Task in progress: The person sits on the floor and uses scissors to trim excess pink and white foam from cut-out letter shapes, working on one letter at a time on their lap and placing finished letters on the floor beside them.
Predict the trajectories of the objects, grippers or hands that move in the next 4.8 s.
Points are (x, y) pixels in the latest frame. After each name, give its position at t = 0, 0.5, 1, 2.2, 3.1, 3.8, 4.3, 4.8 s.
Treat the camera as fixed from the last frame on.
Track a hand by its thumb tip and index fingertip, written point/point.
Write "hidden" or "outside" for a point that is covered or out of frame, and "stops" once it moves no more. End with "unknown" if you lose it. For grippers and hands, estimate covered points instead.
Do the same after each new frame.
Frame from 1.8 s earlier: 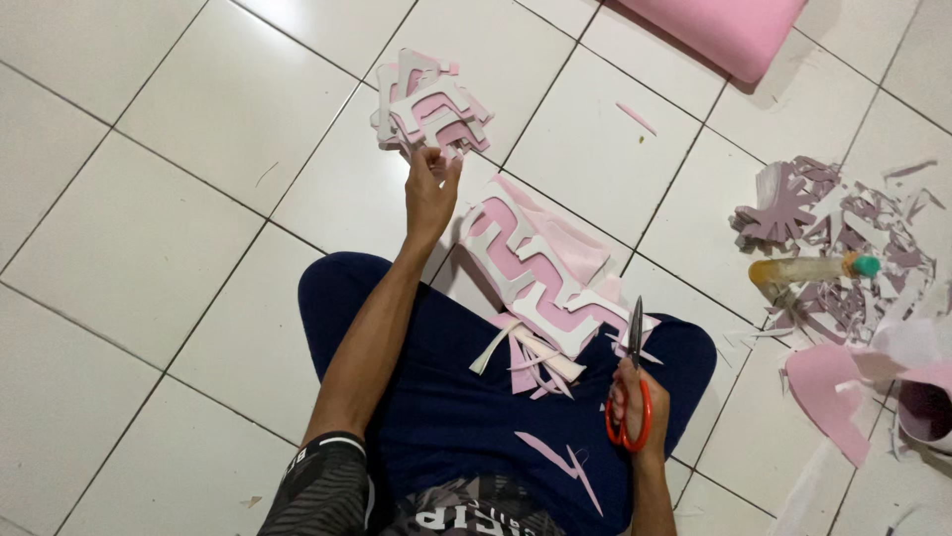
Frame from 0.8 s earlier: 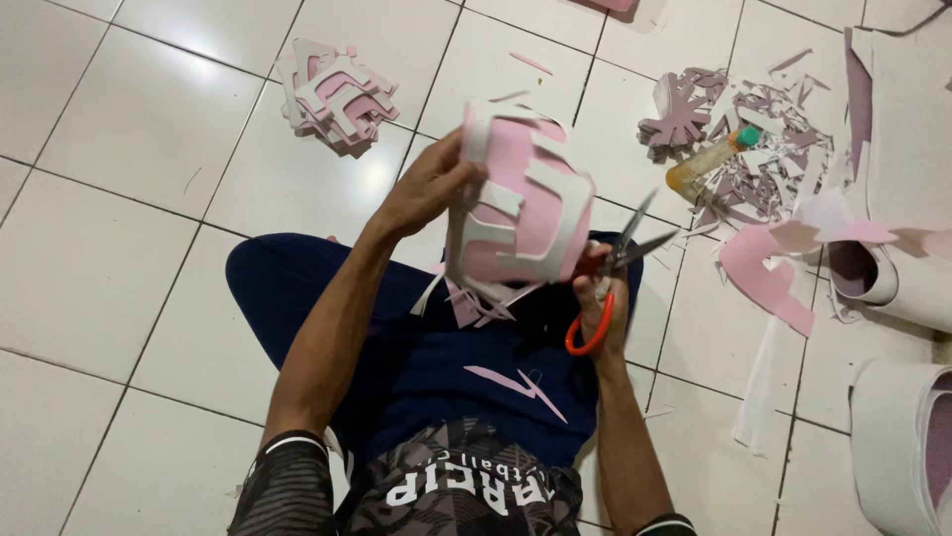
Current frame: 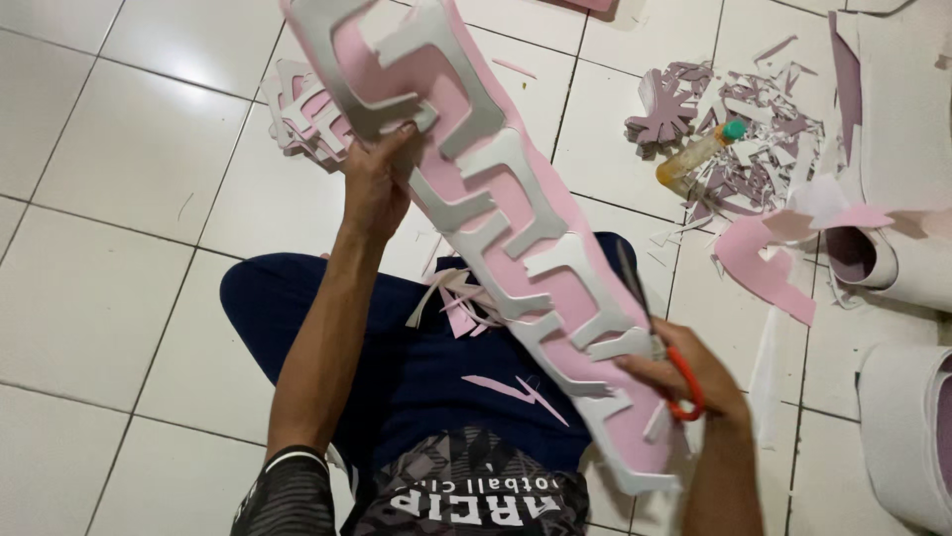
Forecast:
red-handled scissors: (663, 345) (683, 339) (678, 334) (551, 398) (533, 383) (523, 368) (524, 360) (523, 353)
long pink foam strip with white letters: (498, 231) (540, 242) (555, 258) (605, 277) (600, 289) stops
left hand: (405, 130)/(409, 117) (440, 215)/(449, 201) (481, 247)/(487, 232) (526, 255)/(527, 261) (520, 292)/(517, 285) (509, 303)/(507, 300) (507, 305)/(505, 297) (490, 294)/(495, 294)
right hand: (620, 361)/(616, 337) (659, 333)/(672, 328) (662, 314)/(666, 325) (548, 386)/(534, 403) (531, 377)/(512, 387) (517, 359)/(506, 383) (519, 350)/(503, 368) (524, 342)/(504, 363)

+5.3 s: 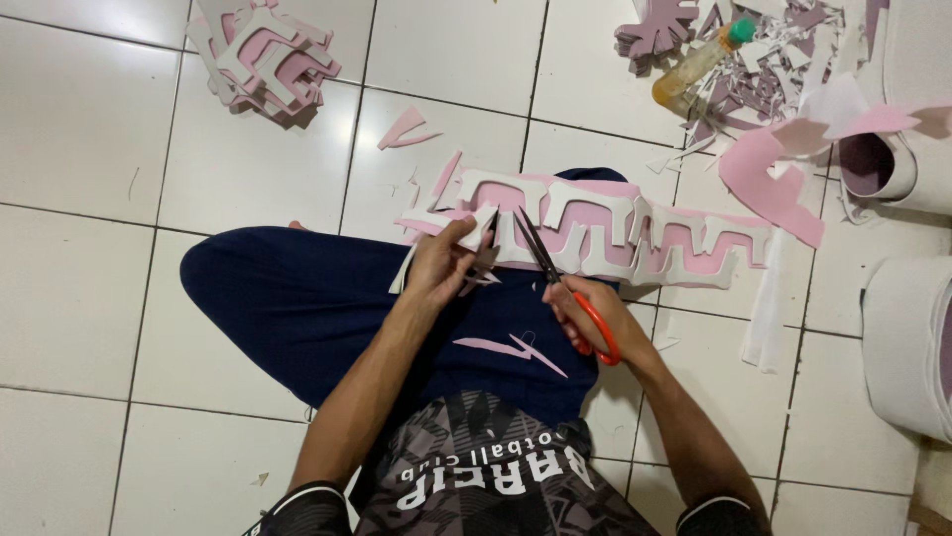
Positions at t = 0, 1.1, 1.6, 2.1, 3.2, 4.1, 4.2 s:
red-handled scissors: (562, 287) (551, 262) (543, 269) (541, 265) (551, 261) (575, 167) (570, 169)
long pink foam strip with white letters: (595, 231) (607, 221) (561, 215) (554, 208) (573, 217) (564, 233) (562, 234)
left hand: (464, 223)/(472, 228) (486, 195)/(488, 190) (446, 188)/(448, 190) (458, 191)/(457, 176) (475, 210)/(471, 193) (483, 216)/(482, 186) (480, 214)/(480, 183)
right hand: (556, 285)/(549, 309) (520, 278)/(551, 252) (534, 278)/(531, 283) (523, 271)/(532, 270) (577, 256)/(531, 274) (537, 211)/(552, 167) (527, 206)/(541, 164)

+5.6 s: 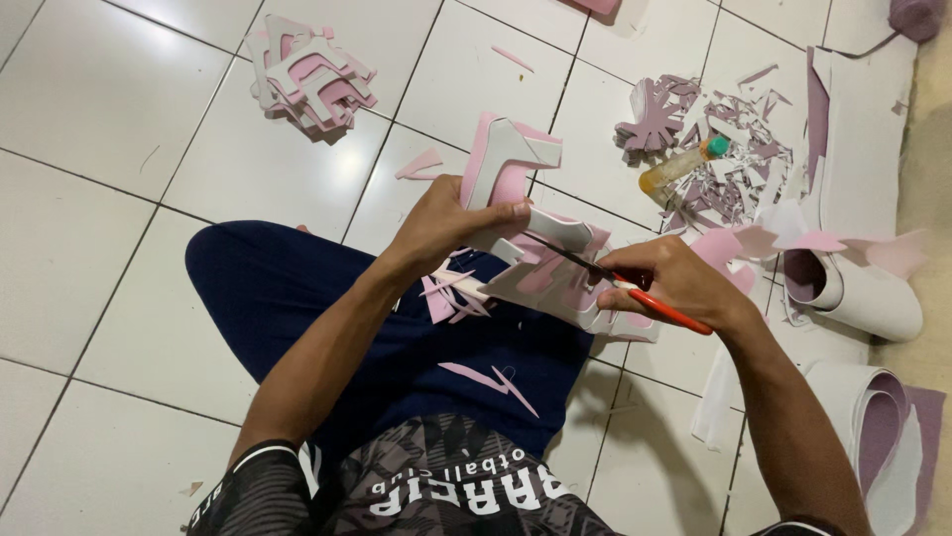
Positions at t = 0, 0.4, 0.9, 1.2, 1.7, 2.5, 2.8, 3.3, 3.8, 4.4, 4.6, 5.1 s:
red-handled scissors: (613, 278) (610, 284) (561, 304) (536, 309) (538, 317) (482, 326) (471, 325) (468, 328) (518, 263) (489, 290) (482, 323) (490, 324)
long pink foam strip with white letters: (558, 268) (561, 274) (572, 264) (567, 266) (560, 266) (550, 268) (553, 266) (551, 268) (570, 283) stops
pink and white foam letter: hidden hidden hidden hidden hidden hidden hidden hidden (419, 280) (374, 244) (371, 242) (387, 249)
left hand: (525, 212)/(522, 215) (529, 221)/(525, 225) (474, 221)/(483, 203) (468, 232)/(473, 212) (460, 231)/(459, 197) (439, 235)/(440, 213) (447, 250)/(446, 235) (446, 258)/(445, 239) (405, 301)/(409, 278) (404, 233)/(415, 228) (403, 232)/(416, 225) (420, 247)/(426, 252)
right hand: (596, 304)/(601, 280) (595, 309)/(601, 291) (563, 310)/(546, 319) (533, 312)/(512, 316) (533, 331)/(529, 334) (485, 324)/(464, 329) (472, 308)/(449, 312) (468, 309)/(448, 317) (484, 269)/(494, 259) (464, 297)/(474, 280) (492, 329)/(467, 337) (519, 324)/(470, 345)

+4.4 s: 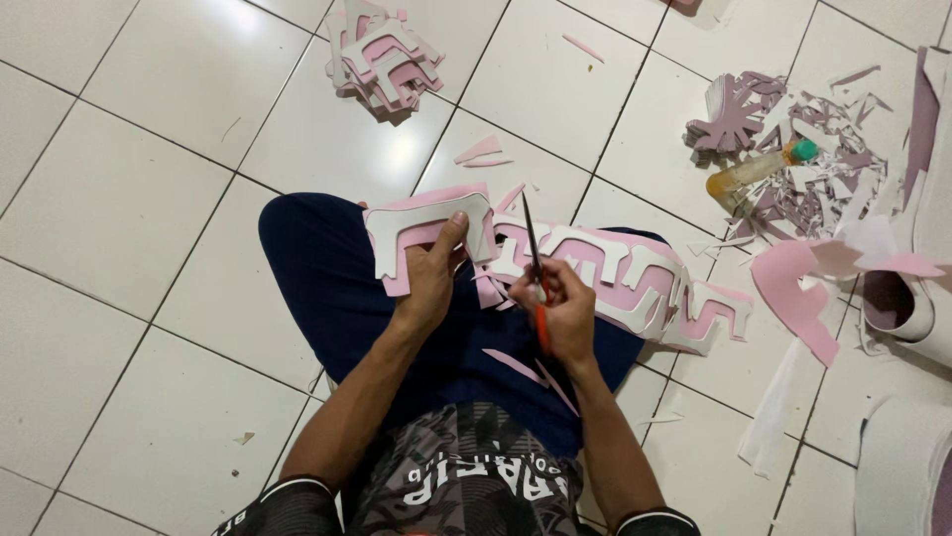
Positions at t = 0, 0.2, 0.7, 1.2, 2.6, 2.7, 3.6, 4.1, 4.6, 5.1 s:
red-handled scissors: (537, 283) (527, 314) (535, 317) (568, 296) (540, 304) (536, 301) (540, 303) (536, 307) (552, 302) (570, 294)
pink and white foam letter: (428, 226) (427, 222) (442, 232) (429, 203) (489, 195) (493, 195) (498, 215) (494, 246) (506, 265) (463, 212)
left hand: (458, 218)/(469, 214) (458, 216)/(471, 210) (473, 233)/(478, 239) (467, 205)/(472, 205) (492, 233)/(486, 196) (498, 227)/(491, 200) (501, 244)/(501, 224) (497, 222)/(499, 211) (511, 242)/(513, 224) (453, 193)/(459, 191)
right hand: (511, 287)/(522, 271) (538, 321)/(510, 327) (566, 319)/(513, 336) (572, 296)/(543, 301) (539, 312)/(518, 317) (537, 310)/(513, 313) (537, 314)/(510, 302) (534, 315)/(522, 330) (553, 303)/(526, 310) (578, 284)/(552, 306)

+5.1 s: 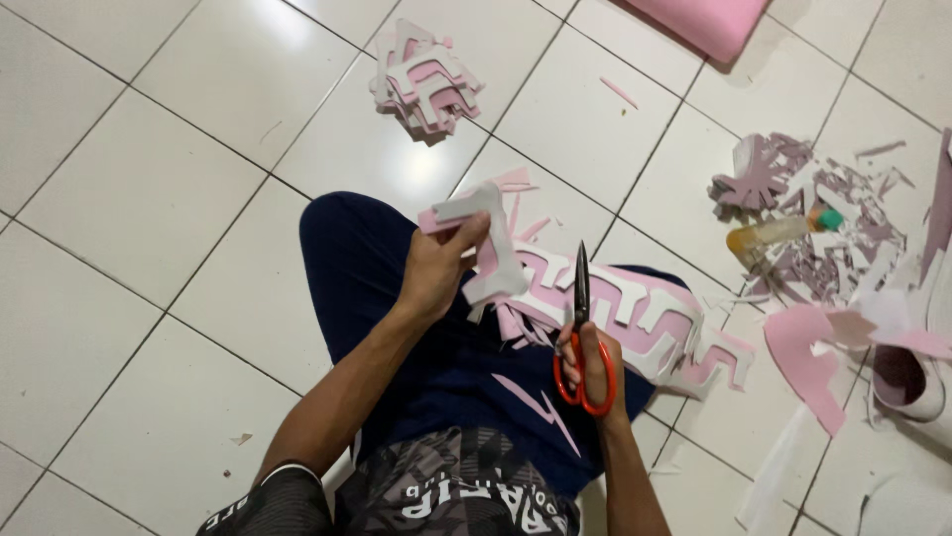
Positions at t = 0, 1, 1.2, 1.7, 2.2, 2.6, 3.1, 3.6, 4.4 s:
red-handled scissors: (582, 332) (661, 395) (666, 403) (647, 395) (634, 386) (635, 370) (636, 365) (613, 397) (545, 392)
long pink foam strip with white letters: (625, 316) (625, 316) (625, 316) (625, 316) (625, 316) (625, 316) (619, 332) (646, 336) (603, 317)
pink and white foam letter: (491, 243) (413, 72) (435, 70) stops
small pink and white foam letter: hidden hidden hidden (416, 60) (570, 129) stops
left hand: (479, 220)/(485, 219) (482, 106)/(474, 99) (416, 95)/(409, 73) (444, 98)/(440, 67) (490, 187)/(489, 166) (496, 239)/(497, 232) (532, 282)/(526, 279) (590, 289)/(594, 290) (549, 312)/(542, 323)
right hand: (591, 323)/(561, 341) (678, 386)/(640, 389) (688, 396)/(650, 400) (665, 378)/(631, 381) (650, 375)/(616, 379) (647, 359)/(615, 365) (648, 353)/(616, 356) (617, 386)/(595, 379) (544, 385)/(524, 385)

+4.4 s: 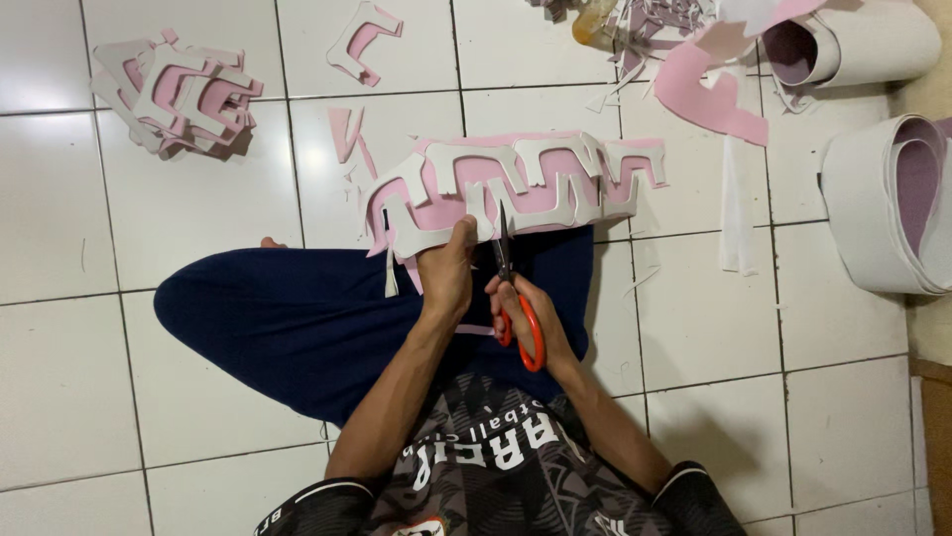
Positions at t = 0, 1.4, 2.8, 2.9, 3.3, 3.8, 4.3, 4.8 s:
red-handled scissors: (509, 289) (518, 247) (511, 270) (508, 269) (491, 256) (465, 289) (442, 294) (463, 262)
long pink foam strip with white letters: (513, 191) (497, 178) (494, 170) (486, 167) (492, 162) (474, 182) (478, 196) (488, 206)
left hand: (467, 221)/(469, 233) (448, 215)/(442, 204) (405, 207)/(402, 175) (399, 210)/(394, 174) (443, 229)/(432, 196) (363, 213)/(363, 196) (394, 257)/(378, 225) (371, 273)/(375, 244)
right hand: (502, 285)/(490, 294) (513, 247)/(506, 263) (518, 269)/(503, 288) (517, 271)/(499, 290) (485, 260)/(489, 283) (463, 283)/(454, 306) (434, 279)/(430, 304) (455, 278)/(457, 273)

